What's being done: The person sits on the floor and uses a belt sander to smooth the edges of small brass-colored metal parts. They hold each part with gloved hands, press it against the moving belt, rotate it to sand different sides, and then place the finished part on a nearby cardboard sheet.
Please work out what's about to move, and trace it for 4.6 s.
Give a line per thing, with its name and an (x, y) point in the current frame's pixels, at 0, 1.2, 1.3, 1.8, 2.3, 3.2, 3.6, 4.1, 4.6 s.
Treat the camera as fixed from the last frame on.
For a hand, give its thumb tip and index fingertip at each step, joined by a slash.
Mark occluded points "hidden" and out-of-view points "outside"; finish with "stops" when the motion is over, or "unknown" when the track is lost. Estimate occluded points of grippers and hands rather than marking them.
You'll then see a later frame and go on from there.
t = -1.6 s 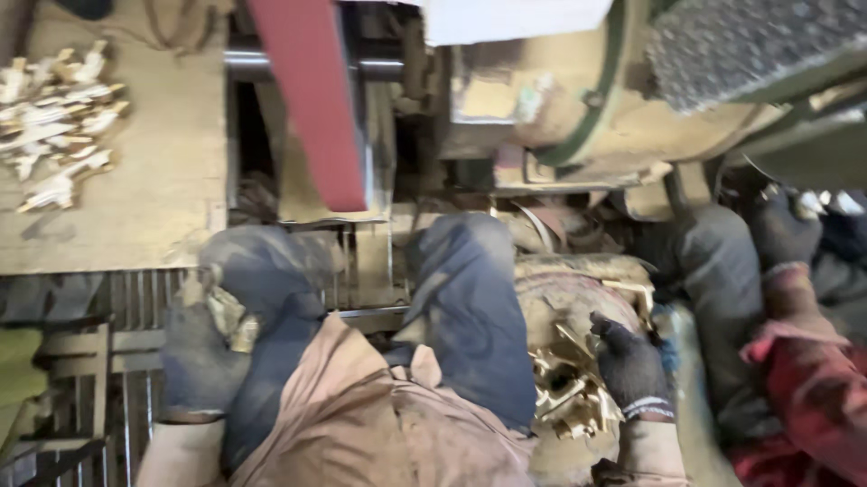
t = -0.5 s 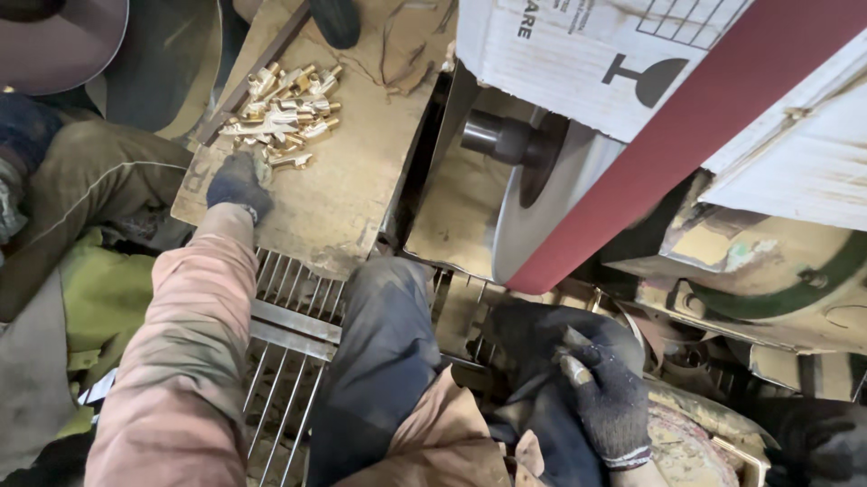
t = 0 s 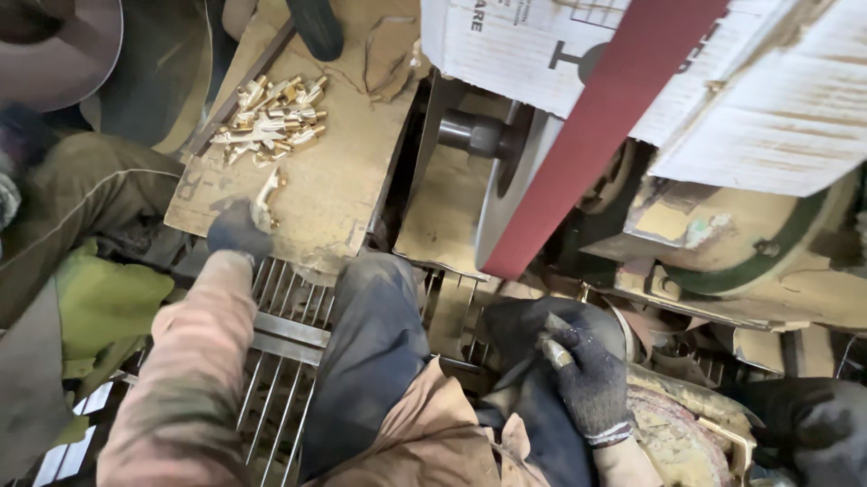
brass faucet body: (268, 198) (493, 385) (492, 391) (511, 365) (507, 293) (502, 284) (499, 285) (491, 286) (490, 284)
dirty cloth rag: (259, 216) (436, 374) (437, 378) (449, 352) (461, 299) (465, 303) (463, 315) (461, 318) (460, 309)
left hand: (268, 222)/(258, 205) (437, 411)/(467, 364) (440, 418)/(465, 370) (464, 378)/(469, 345) (489, 312)/(488, 284) (493, 311)/(493, 290) (494, 318)/(496, 300) (489, 307)/(495, 301) (485, 295)/(493, 296)
right hand: (548, 344)/(553, 324) (524, 405)/(520, 350) (523, 408)/(518, 358) (541, 391)/(545, 348) (532, 312)/(553, 283) (521, 284)/(538, 246) (520, 262)/(526, 231) (519, 244)/(512, 239) (515, 240)/(506, 250)

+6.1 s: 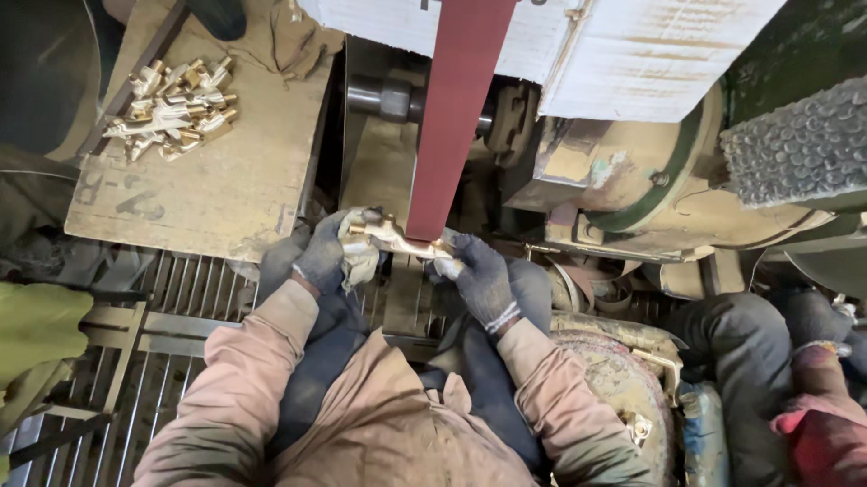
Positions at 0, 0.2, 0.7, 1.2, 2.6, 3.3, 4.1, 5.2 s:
brass faucet body: (402, 241) (403, 238) (400, 234) (401, 238) (407, 269) (472, 340) (425, 333) (425, 247)
dirty cloth rag: (358, 253) (364, 252) (373, 255) (368, 256) (361, 295) (287, 311) (363, 332) (384, 262)
left hand: (378, 233)/(384, 206) (386, 231)/(387, 205) (386, 228)/(393, 220) (382, 231)/(387, 217) (371, 278)/(380, 252) (327, 331)/(279, 264) (377, 338)/(387, 299) (399, 251)/(401, 236)
right hand: (440, 260)/(441, 245) (442, 252)/(436, 237) (441, 229)/(431, 236) (442, 245)/(435, 243) (460, 295)/(454, 268) (490, 310)/(450, 319) (463, 367)/(450, 317) (452, 254)/(452, 232)

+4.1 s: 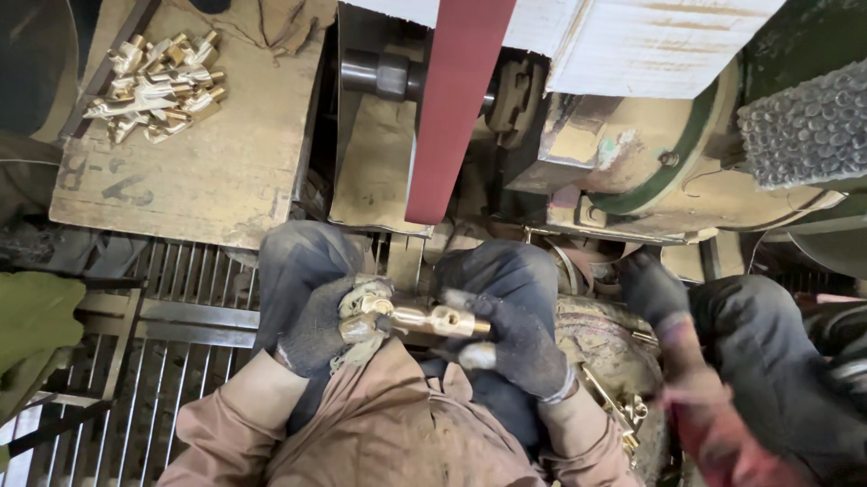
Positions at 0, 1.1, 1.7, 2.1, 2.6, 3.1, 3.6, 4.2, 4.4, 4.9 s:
brass faucet body: (427, 319) (425, 231) (423, 228) (428, 230) (423, 228) (422, 229) (426, 243) (438, 301) stops
dirty cloth rag: (363, 318) (382, 246) (387, 247) (387, 249) (387, 250) (390, 253) (386, 270) (381, 301) stops
left hand: (377, 325)/(387, 285) (398, 235)/(400, 219) (407, 225)/(408, 232) (403, 230)/(409, 210) (405, 227)/(409, 220) (408, 236)/(410, 220) (407, 256)/(413, 243) (405, 301)/(412, 281) (408, 299)/(417, 278) (409, 311)/(419, 272)
right hand: (466, 353)/(451, 302) (452, 237)/(452, 215) (452, 222)/(447, 226) (458, 225)/(455, 214) (460, 216)/(452, 223) (464, 216)/(455, 222) (469, 240)/(461, 244) (467, 322)/(465, 298) (471, 324)/(469, 301) (469, 334)/(472, 293)

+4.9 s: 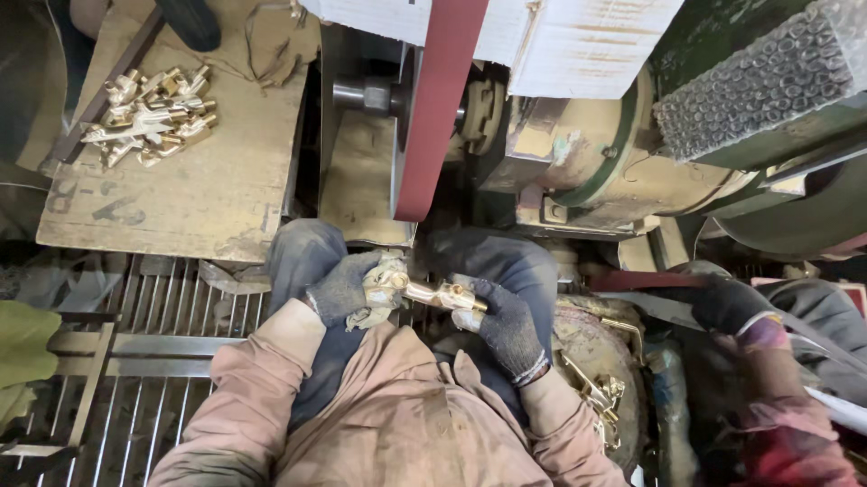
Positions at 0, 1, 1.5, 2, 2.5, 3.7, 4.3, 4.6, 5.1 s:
brass faucet body: (432, 294) (423, 252) (430, 240) (423, 238) (415, 233) (598, 361) hidden hidden hidden
dirty cloth rag: (379, 292) (374, 270) (392, 258) (382, 257) (373, 254) (373, 288) (364, 266) (341, 246) (181, 174)
left hand: (401, 302)/(407, 268) (394, 270)/(394, 245) (413, 236)/(417, 224) (399, 235)/(405, 227) (388, 242)/(391, 229) (390, 285)/(394, 270) (381, 262)/(378, 245) (356, 243)/(349, 219) (205, 164)/(165, 136)
right hand: (457, 316)/(457, 282) (450, 269)/(447, 237) (458, 243)/(455, 230) (446, 243)/(445, 230) (436, 235)/(434, 216) (618, 375)/(615, 353) (602, 361)/(605, 343) (609, 341)/(612, 327) (487, 293)/(485, 276)

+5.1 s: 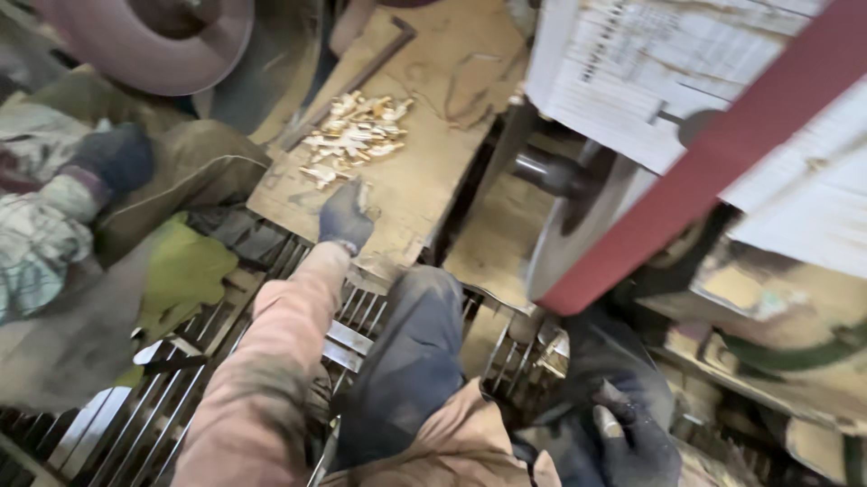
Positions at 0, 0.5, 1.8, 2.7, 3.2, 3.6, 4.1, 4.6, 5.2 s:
brass faucet body: (325, 176) (328, 179) (541, 368) (530, 372) (531, 311) (529, 313) (525, 311) (512, 321) (513, 315)
dirty cloth rag: (364, 200) hidden (512, 423) (500, 374) (511, 327) (515, 331) (514, 341) (508, 352) (509, 341)
left hand: (386, 197)/(365, 166) (366, 185)/(373, 178) (515, 429)/(540, 395) (517, 394)/(532, 365) (544, 338)/(537, 321) (545, 338)/(553, 307) (544, 347)/(547, 329) (542, 341)/(548, 331) (540, 323)/(546, 331)
right hand: (607, 420)/(610, 399) (596, 388)/(601, 371) (507, 423)/(506, 391) (577, 424)/(596, 381) (574, 349)/(595, 327) (570, 338)/(590, 319) (575, 316)/(587, 284) (576, 290)/(574, 281) (571, 286)/(561, 297)

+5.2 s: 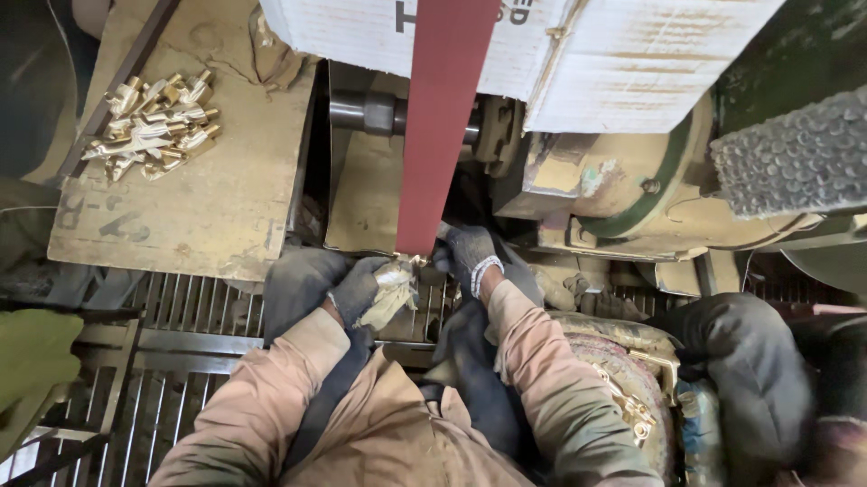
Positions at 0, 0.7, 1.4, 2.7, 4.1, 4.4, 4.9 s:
brass faucet body: (413, 261) (417, 332) (393, 264) (389, 249) (393, 262) (393, 252) (399, 256)
dirty cloth rag: (389, 292) (359, 335) (349, 284) (362, 269) (354, 284) (361, 272) (367, 279)
left hand: (411, 264)/(421, 269) (378, 339)/(391, 307) (371, 273)/(377, 239) (375, 238)/(381, 231) (363, 263)/(375, 242) (372, 247)/(378, 238) (378, 254)/(385, 250)
right hand: (432, 218)/(429, 231) (456, 361)/(463, 321) (440, 284)/(443, 262) (434, 250)/(430, 254) (437, 275)/(433, 254) (434, 250)/(424, 249) (440, 250)/(428, 252)

